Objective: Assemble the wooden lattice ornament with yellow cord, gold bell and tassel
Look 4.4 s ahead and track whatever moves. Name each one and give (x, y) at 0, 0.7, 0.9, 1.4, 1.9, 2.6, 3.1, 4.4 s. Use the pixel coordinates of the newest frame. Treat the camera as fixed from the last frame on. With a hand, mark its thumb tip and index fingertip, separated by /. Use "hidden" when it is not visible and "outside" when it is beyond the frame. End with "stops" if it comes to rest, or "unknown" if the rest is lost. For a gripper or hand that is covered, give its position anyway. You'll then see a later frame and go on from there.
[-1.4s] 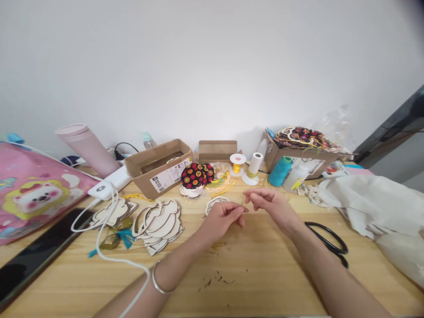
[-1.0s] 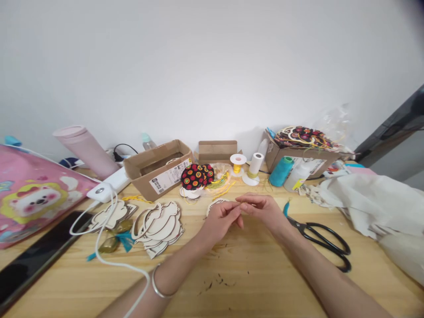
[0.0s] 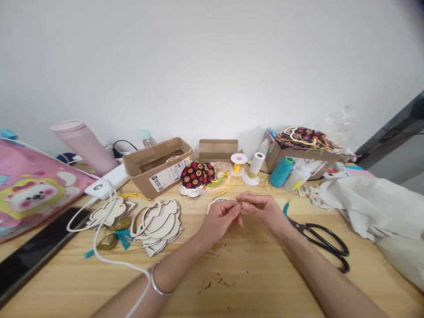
wooden lattice ornament: (217, 205) (217, 205) (230, 212) (223, 197) (222, 196) (221, 218) (226, 221) (228, 217)
thin gold thread: (240, 204) (241, 205) (242, 203) (234, 227) (223, 208) (223, 198) (225, 199) (230, 198)
left hand: (244, 204)/(244, 222) (246, 206)/(247, 223) (240, 199)/(241, 208) (235, 226)/(238, 226) (221, 205)/(224, 207) (223, 203)/(228, 201) (227, 205)/(229, 203) (229, 197)/(228, 203)
right hand: (242, 207)/(237, 200) (242, 207)/(240, 202) (246, 203)/(245, 201) (237, 231)/(231, 234) (227, 213)/(225, 215) (222, 196)/(223, 197) (224, 196)/(225, 200) (234, 200)/(228, 198)

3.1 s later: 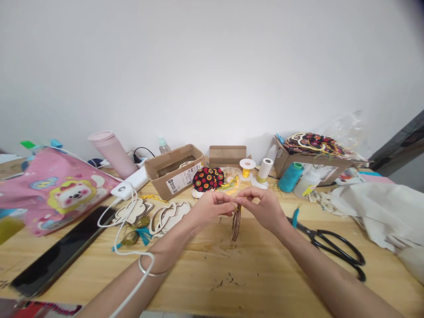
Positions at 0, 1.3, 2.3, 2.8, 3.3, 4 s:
left hand: (237, 207)/(239, 205) (239, 200)/(238, 205) (239, 200)/(240, 209) (238, 200)/(237, 200) (240, 199)/(238, 200) (241, 203)/(244, 197)
right hand: (235, 198)/(236, 202) (244, 202)/(239, 200) (244, 198)/(244, 204) (245, 196)/(243, 200) (245, 196)/(244, 198) (246, 195)/(246, 197)

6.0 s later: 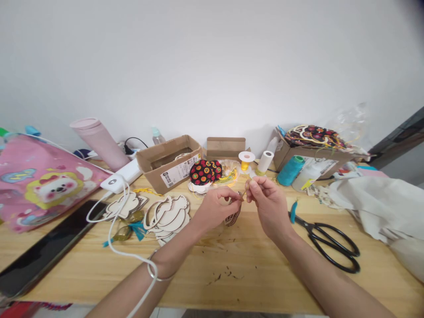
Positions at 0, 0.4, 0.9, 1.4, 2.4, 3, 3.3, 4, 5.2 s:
wooden lattice ornament: (233, 211) (237, 207) (245, 204) (259, 202) (242, 218) (244, 224) (244, 223) (244, 226) (237, 212)
thin gold thread: (244, 193) (243, 188) (251, 184) (261, 179) (251, 196) (251, 199) (251, 200) (250, 199) (238, 192)
left hand: (239, 202)/(245, 205) (241, 203)/(245, 200) (247, 200)/(247, 199) (265, 214)/(262, 183) (248, 202)/(250, 202) (249, 205)/(250, 207) (249, 206)/(250, 207) (251, 204)/(251, 208) (237, 189)/(239, 190)
right hand: (251, 181)/(250, 185) (249, 175)/(245, 179) (260, 175)/(259, 180) (271, 171)/(269, 174) (259, 177)/(259, 181) (259, 178)/(259, 182) (259, 179)/(259, 182) (258, 179)/(257, 183) (239, 196)/(238, 196)

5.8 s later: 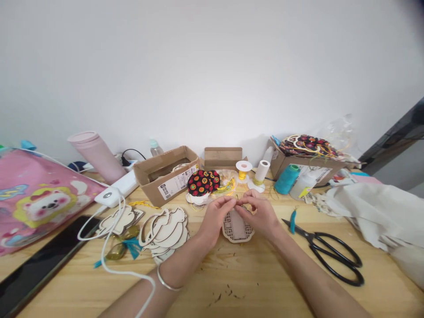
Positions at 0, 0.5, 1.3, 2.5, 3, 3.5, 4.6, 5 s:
wooden lattice ornament: (238, 223) (236, 221) (242, 227) (255, 229) stops
thin gold thread: (237, 201) (237, 199) (244, 200) (245, 212) stops
left hand: (236, 199)/(240, 202) (234, 198)/(238, 198) (245, 208)/(245, 204) (242, 213)/(250, 216) (241, 213)/(244, 217) (242, 214)/(242, 216) (242, 212)/(244, 215) (243, 212)/(247, 210)
right hand: (237, 206)/(234, 206) (240, 199)/(240, 203) (246, 195)/(244, 201) (248, 214)/(245, 218) (244, 213)/(238, 216) (247, 214)/(242, 217) (246, 212)/(244, 217) (247, 210)/(246, 216)

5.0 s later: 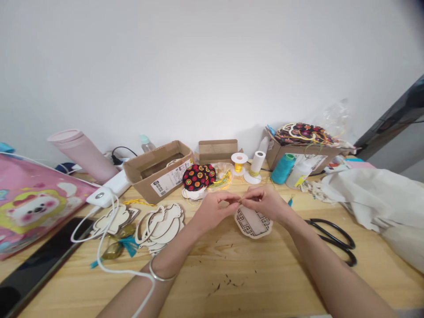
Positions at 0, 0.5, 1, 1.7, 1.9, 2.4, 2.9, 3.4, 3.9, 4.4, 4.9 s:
wooden lattice ornament: (254, 220) (254, 222) (250, 224) (241, 217) (241, 219) (259, 221) (250, 250) (249, 232) (243, 242) (239, 229) (239, 239)
thin gold thread: (240, 201) (239, 203) (239, 204) (240, 198) (255, 197) (246, 203) (237, 214) (246, 203) (265, 199) (235, 199) (238, 197)
yellow braided cord: hidden hidden hidden hidden hidden hidden hidden hidden hidden (252, 244) (262, 242)
left hand: (238, 204)/(242, 202) (238, 206)/(240, 209) (238, 205)/(241, 209) (238, 197)/(240, 202) (238, 197)/(240, 205) (235, 197)/(229, 208) (234, 195)/(238, 201) (255, 214)/(253, 201) (255, 212)/(254, 214) (237, 193)/(237, 191) (242, 199)/(245, 198)
right hand: (243, 202)/(241, 207) (241, 204)/(241, 209) (240, 203)/(242, 210) (248, 195)/(249, 201) (290, 186)/(292, 206) (259, 210)/(260, 212) (245, 233)/(241, 233) (243, 198)/(241, 204) (278, 171)/(270, 176) (239, 213)/(233, 212) (241, 201)/(230, 203)

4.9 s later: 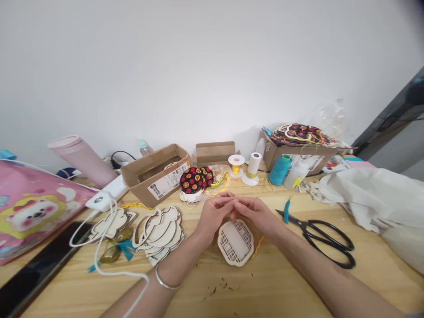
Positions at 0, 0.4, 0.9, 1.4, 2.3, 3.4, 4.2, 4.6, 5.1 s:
wooden lattice ornament: (236, 241) (252, 246) stops
yellow braided cord: (258, 245) (272, 266) stops
left hand: (237, 201)/(240, 200) (235, 200)/(234, 198) (230, 194)/(234, 194) (223, 194)/(229, 194) (227, 185)/(230, 188) (228, 179)/(228, 170) (213, 174)/(217, 176) (209, 199)/(211, 188) (210, 196)/(213, 186)
right hand: (236, 203)/(226, 205) (235, 203)/(228, 203) (235, 203)/(233, 207) stops

